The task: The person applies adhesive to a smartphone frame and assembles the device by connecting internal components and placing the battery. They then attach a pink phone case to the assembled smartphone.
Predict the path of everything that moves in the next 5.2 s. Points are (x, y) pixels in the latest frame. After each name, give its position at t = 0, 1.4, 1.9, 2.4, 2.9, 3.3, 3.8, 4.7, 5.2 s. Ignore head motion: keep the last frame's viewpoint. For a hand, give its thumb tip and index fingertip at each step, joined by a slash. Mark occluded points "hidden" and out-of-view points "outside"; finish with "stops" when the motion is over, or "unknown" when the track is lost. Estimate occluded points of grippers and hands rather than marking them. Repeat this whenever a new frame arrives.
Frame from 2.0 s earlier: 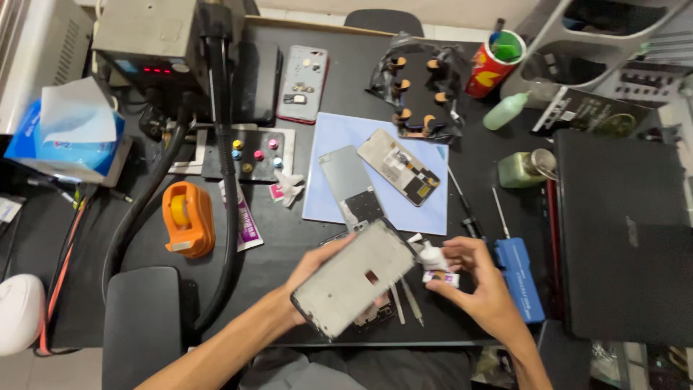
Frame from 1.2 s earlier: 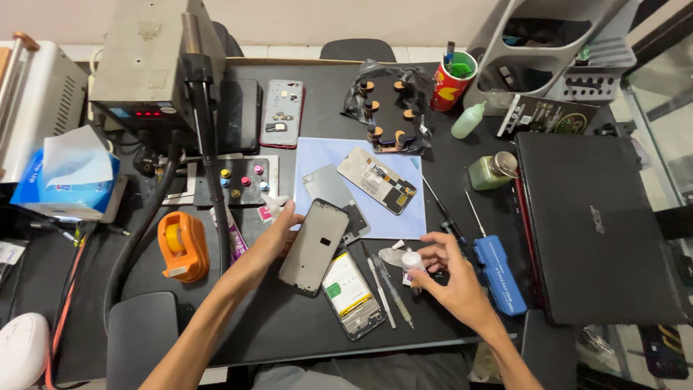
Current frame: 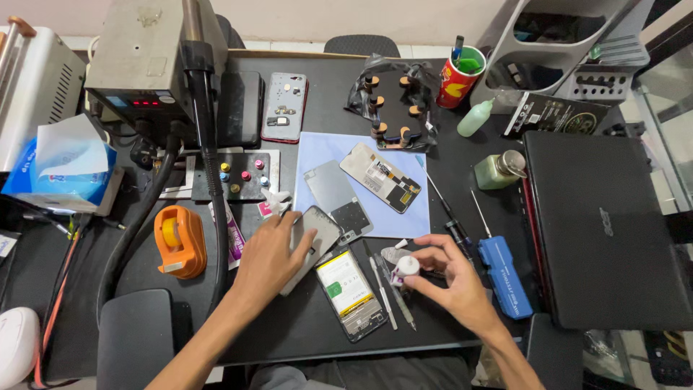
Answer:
grey phone mid-frame: (312, 241) (296, 250) stops
white and purple glue tube: (403, 274) (338, 262) (346, 284) stops
small white glue cap: (408, 263) (396, 249) (407, 264) (406, 273) (403, 274) stops
left hand: (312, 233)/(296, 215) (357, 268)/(354, 265) (366, 300)/(358, 269) (368, 305)/(357, 275) (369, 306)/(359, 279) stops
right hand: (409, 283)/(417, 244) (399, 254)/(396, 242) (410, 260)/(412, 254) (411, 270)/(412, 264) stops

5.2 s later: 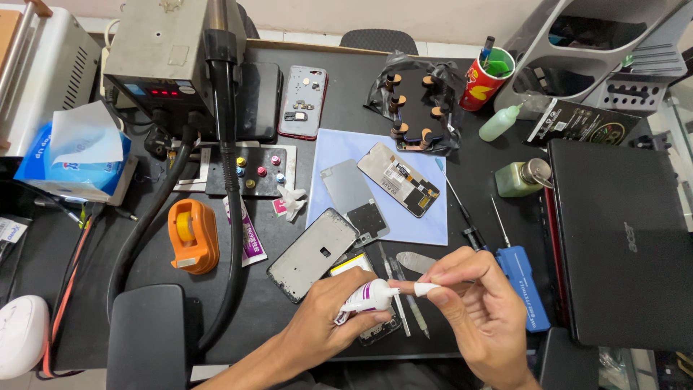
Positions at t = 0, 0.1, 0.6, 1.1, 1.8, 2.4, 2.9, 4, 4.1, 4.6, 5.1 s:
grey phone mid-frame: (312, 253) (312, 253) (312, 253) (312, 253) (312, 253) (312, 253) (319, 250) (341, 234) (342, 230) (323, 236) (319, 208)
white and purple glue tube: (366, 298) (366, 298) (366, 296) (378, 292) (393, 282) (435, 279) (446, 275) stops
small white glue cap: (424, 288) (425, 288) (418, 287) (463, 275) (463, 275) hidden hidden hidden hidden hidden hidden
phone display panel with orange flex cable: (398, 180) (398, 180) (398, 180) (398, 180) (398, 180) (398, 180) (398, 180) (396, 183) (396, 184) (418, 171) (444, 156)
left hand: (389, 319)/(380, 290) (389, 320)/(379, 289) (387, 316)/(378, 288) (387, 311)/(371, 285) (398, 300)/(382, 285) (320, 310)/(300, 216) (306, 305)/(300, 232) (326, 217)/(304, 160) (316, 188)/(324, 164) (285, 206)/(341, 206) (290, 202)/(333, 196)
right hand: (435, 288)/(438, 281) (435, 288)/(438, 281) (430, 290)/(430, 279) (397, 276)/(398, 300) (409, 286)/(409, 277) (462, 274)/(473, 295) (463, 266)/(465, 263) (395, 216)/(421, 170) (395, 217)/(418, 174) (421, 196)/(422, 174) (476, 159)/(427, 153)

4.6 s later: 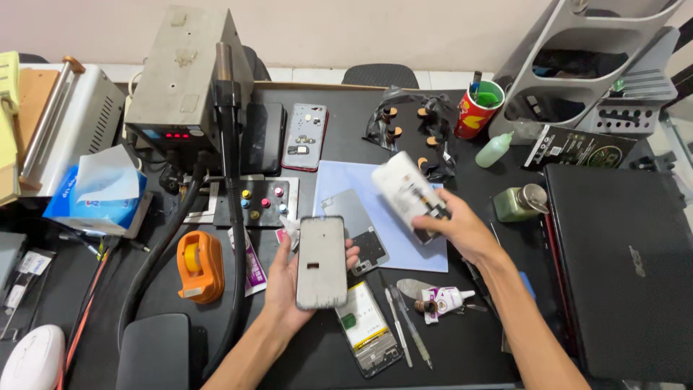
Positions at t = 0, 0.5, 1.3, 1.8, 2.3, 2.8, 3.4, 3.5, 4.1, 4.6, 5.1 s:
grey phone mid-frame: (322, 262) (315, 235) (327, 246) (342, 255) (360, 264) (358, 263) (357, 264) (356, 263) (355, 261) (368, 318) (385, 318)
phone display panel with orange flex cable: (412, 196) (432, 182) (374, 258) (365, 261) (366, 263) (365, 263) (362, 264) (362, 263) (361, 259) (370, 318) (383, 323)
left hand: (284, 234)/(338, 232) (286, 231)/(328, 224) (325, 277)/(332, 221) (340, 291)/(344, 226) (355, 308)/(363, 243) (356, 307)/(363, 243) (356, 310)/(363, 243) (356, 310)/(365, 247) (352, 312)/(358, 251) (336, 345)/(378, 302) (340, 346)/(385, 291)
right hand: (416, 220)/(417, 198) (464, 183)/(418, 179) (376, 309)/(388, 246) (367, 314)/(377, 254) (364, 315)/(372, 260) (363, 318)/(371, 262) (360, 317)/(367, 263) (361, 317)/(366, 264) (362, 320)/(365, 268) (382, 303)/(393, 247) (393, 320)/(388, 301)

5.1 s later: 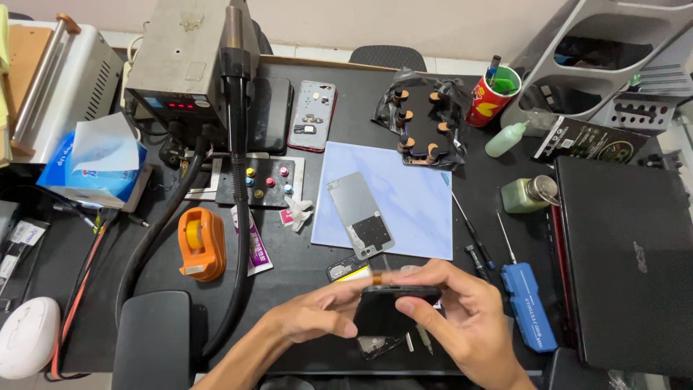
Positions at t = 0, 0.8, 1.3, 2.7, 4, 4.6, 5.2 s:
grey phone mid-frame: (396, 305) (396, 313) (395, 312) (396, 332) (361, 260) (355, 260) (348, 251)
phone display panel with orange flex cable: (396, 310) (396, 317) (395, 315) (396, 336) (361, 260) (355, 260) (348, 251)
left hand: (351, 331)/(394, 279) (362, 325)/(398, 295) (381, 325)/(401, 293) (385, 349)/(389, 324) (356, 279)/(348, 223) (348, 275)/(347, 231) (347, 271)/(330, 216)
right hand: (406, 307)/(402, 288) (408, 333)/(416, 298) (414, 326)/(416, 305) (409, 346)/(417, 321) (402, 249)/(409, 214) (359, 316)/(371, 285) (369, 326)/(371, 298)

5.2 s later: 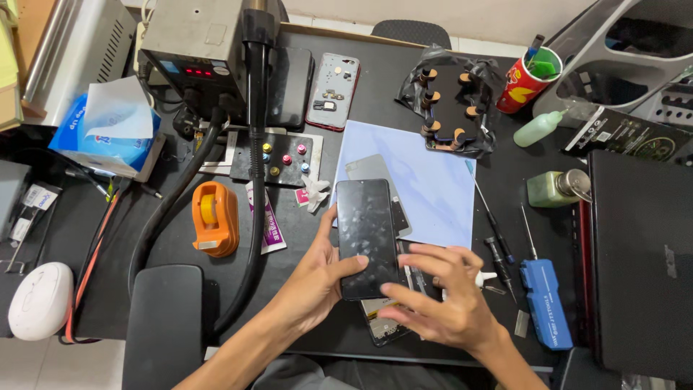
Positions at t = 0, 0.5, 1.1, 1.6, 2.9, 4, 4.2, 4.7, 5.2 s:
grey phone mid-frame: (367, 239) (372, 247) (369, 235) (420, 311) (370, 239) (354, 242) (337, 232) (321, 218) (337, 235)
phone display panel with orange flex cable: (367, 239) (372, 247) (369, 235) (420, 311) (370, 239) (356, 247) (337, 234) (321, 221) (336, 238)
left hand: (366, 260)/(349, 201) (369, 269)/(353, 208) (363, 261)/(345, 193) (397, 341)/(394, 235) (373, 267)/(347, 207) (353, 242)/(359, 237) (333, 229)/(340, 223) (320, 216)/(325, 207) (337, 231)/(345, 226)
right hand: (385, 318)/(390, 290) (399, 309)/(389, 301) (445, 248)/(454, 244) (471, 319)/(402, 252) (371, 305)/(376, 267) (388, 276)/(390, 244) (431, 242)/(436, 218) (495, 215)/(493, 211) (396, 168)/(405, 154)

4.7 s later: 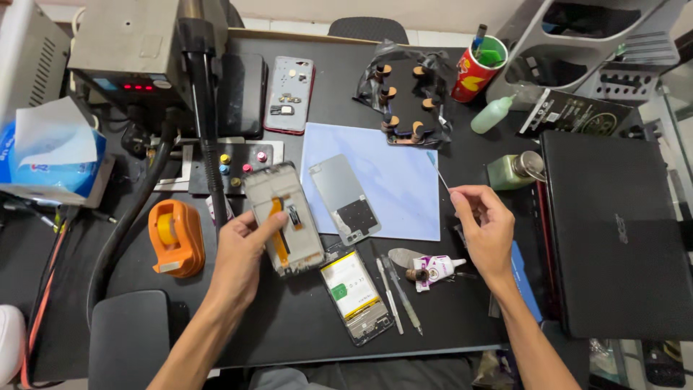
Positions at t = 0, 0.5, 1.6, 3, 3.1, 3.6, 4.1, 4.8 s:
grey phone mid-frame: (284, 219) (302, 234) (300, 237) (293, 232) (294, 233) (298, 234) (281, 221) (287, 225)
phone display panel with orange flex cable: (284, 222) (301, 238) (299, 239) (293, 234) (294, 236) (297, 237) (281, 223) (286, 227)
grey phone back cover holding small parts: (289, 94) (289, 94) (280, 89) (330, 155) (333, 165) stops
left hand: (281, 217)/(287, 208) (302, 230)/(310, 224) (300, 231)/(309, 224) (293, 227)/(300, 218) (293, 228)/(301, 219) (298, 228)/(305, 219) (282, 217)/(288, 207) (287, 221)/(294, 209)
right hand: (454, 197)/(451, 193) (354, 160)/(361, 146) (287, 108)/(312, 78) (357, 154)/(353, 143) (358, 164)/(354, 151) (305, 80)/(306, 63) (300, 78)/(305, 60) (296, 62)/(300, 53)

